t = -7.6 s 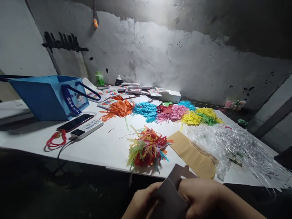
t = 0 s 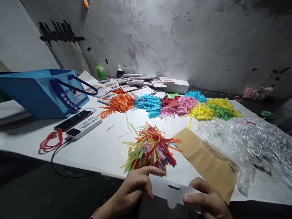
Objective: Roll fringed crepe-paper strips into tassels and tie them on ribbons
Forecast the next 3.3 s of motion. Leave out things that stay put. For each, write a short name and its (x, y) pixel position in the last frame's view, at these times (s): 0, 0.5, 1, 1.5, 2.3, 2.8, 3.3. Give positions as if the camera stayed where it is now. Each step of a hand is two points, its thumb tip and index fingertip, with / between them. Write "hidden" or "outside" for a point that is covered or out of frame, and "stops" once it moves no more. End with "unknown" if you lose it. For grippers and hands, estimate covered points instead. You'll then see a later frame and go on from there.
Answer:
flat white packaging box with hang tab: (170, 202) (167, 207) (167, 216) (171, 215) (181, 201) (186, 193) hidden
brown paper sheet: (206, 161) (206, 161) (206, 161) (206, 161) (211, 156) (210, 171) (206, 175)
left hand: (150, 185)/(154, 203) (159, 184)/(166, 182) (163, 188)/(169, 182) (166, 182)/(170, 181) unknown
right hand: (197, 203)/(187, 200) (179, 186)/(169, 172) (182, 186)/(177, 182) (177, 196)/(191, 205) (218, 194)/(215, 177) (215, 193)/(212, 186) (207, 196)/(204, 184)

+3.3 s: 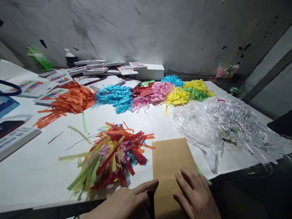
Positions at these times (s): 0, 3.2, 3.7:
brown paper sheet: (173, 173) (159, 175) (161, 175)
left hand: (147, 212)/(156, 215) (156, 209)/(159, 216) (155, 207)/(163, 211)
right hand: (179, 191)/(177, 178) (178, 191)/(177, 187) (180, 192)/(178, 191)

